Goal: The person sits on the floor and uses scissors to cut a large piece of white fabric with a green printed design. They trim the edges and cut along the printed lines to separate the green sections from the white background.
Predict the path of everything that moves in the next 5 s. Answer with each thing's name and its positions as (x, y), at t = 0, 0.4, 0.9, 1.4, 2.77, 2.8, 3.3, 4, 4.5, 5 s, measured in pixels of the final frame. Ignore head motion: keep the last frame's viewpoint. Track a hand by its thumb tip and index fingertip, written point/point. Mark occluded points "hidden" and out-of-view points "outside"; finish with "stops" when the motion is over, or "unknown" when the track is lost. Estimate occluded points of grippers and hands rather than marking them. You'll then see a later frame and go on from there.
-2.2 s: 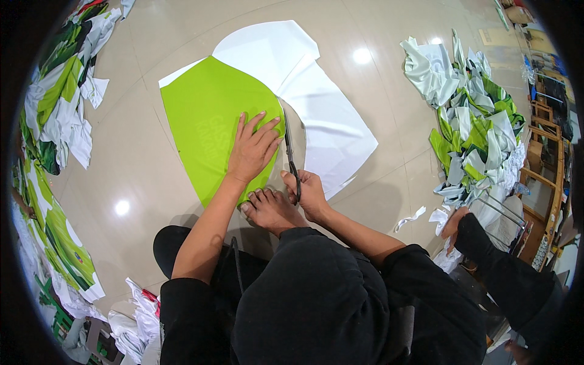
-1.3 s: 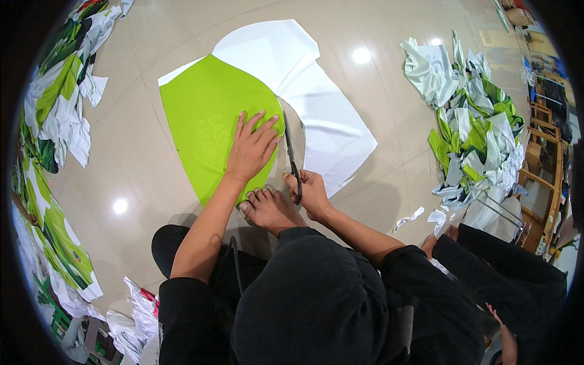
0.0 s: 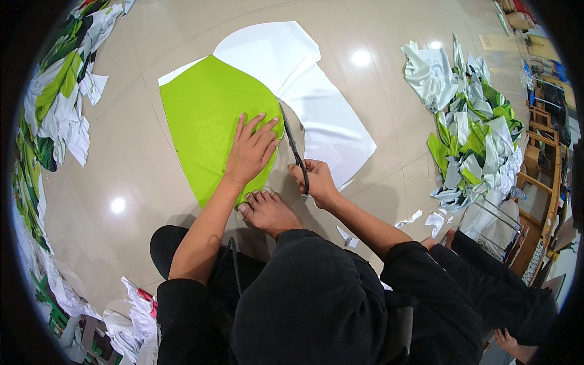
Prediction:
black scissors: (295, 151) (296, 150) (295, 144) (296, 139) (296, 123) (296, 123) (296, 117) (297, 115) (292, 107) (291, 102)
right hand: (289, 167)/(296, 177) (290, 164)/(298, 175) (289, 156)/(298, 166) (292, 157)/(302, 166) (298, 145)/(308, 150) (299, 145)/(309, 150) (299, 137)/(307, 141) (302, 136)/(314, 139) (297, 125)/(307, 129) (298, 120)/(309, 122)

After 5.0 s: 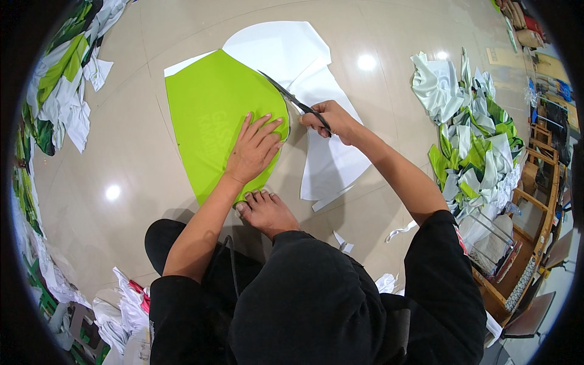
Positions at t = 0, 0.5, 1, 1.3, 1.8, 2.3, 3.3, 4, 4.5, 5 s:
black scissors: (297, 103) (296, 99) (289, 93) (289, 93) (279, 86) (274, 83) (261, 77) (257, 77) (253, 74) (257, 44)
right hand: (303, 122)/(313, 125) (302, 119)/(312, 122) (295, 110)/(305, 113) (292, 110)/(303, 113) (284, 103)/(299, 107) (278, 102)/(293, 106) (267, 95)/(282, 98) (258, 92)/(270, 97) (253, 91)/(265, 95) (261, 68)/(275, 68)

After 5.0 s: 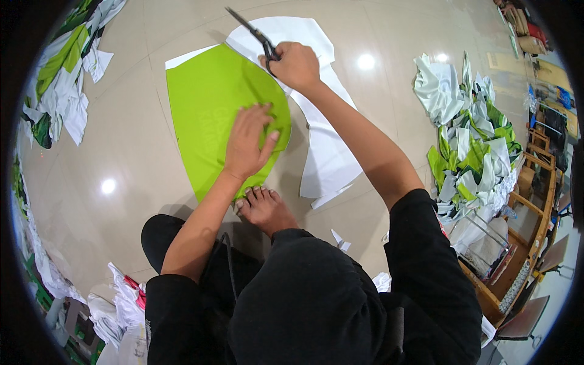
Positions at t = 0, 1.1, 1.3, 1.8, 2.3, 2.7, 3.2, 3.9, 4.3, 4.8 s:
black scissors: (261, 39) (329, 146) (319, 131) (314, 112) (311, 109) (310, 110) (306, 103) (305, 101) (303, 102) (299, 98)
lime green fabric panel: (224, 116) (210, 110) (211, 111) (212, 111) (212, 111) (211, 111) (214, 112) stops
large white fabric offcut: (326, 82) (359, 235) stops
left hand: (275, 131)/(267, 116) (275, 110)/(269, 103) (274, 110)/(269, 105) (273, 110)/(269, 105) (273, 110)/(270, 105) (273, 111)/(269, 106) (273, 115)/(271, 110) (276, 118)/(273, 113) stops
right hand: (264, 64)/(279, 64) (324, 169)/(333, 173) (316, 146)/(322, 156) (318, 130)/(326, 139) (314, 129)/(322, 136) (314, 129)/(323, 138) (309, 123)/(319, 131) (307, 120)/(316, 127) (305, 121)/(313, 129) (298, 114)/(308, 123)

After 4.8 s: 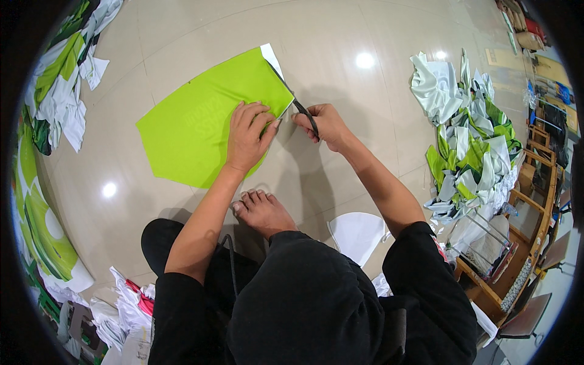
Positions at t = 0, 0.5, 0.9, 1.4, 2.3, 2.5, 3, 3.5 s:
black scissors: (294, 100) (291, 96) (289, 92) (288, 92) (274, 92) (273, 91) (272, 84) (276, 53)
lime green fabric panel: (213, 120) (212, 120) (212, 120) (211, 121) (210, 122) (210, 121) (208, 122) (202, 126)
right hand: (293, 117)/(304, 126) (290, 114)/(301, 121) (288, 111)/(297, 118) (284, 110)/(295, 118) (269, 110)/(275, 122) (266, 110)/(272, 121) (268, 103)/(274, 113) (273, 84)/(284, 82)

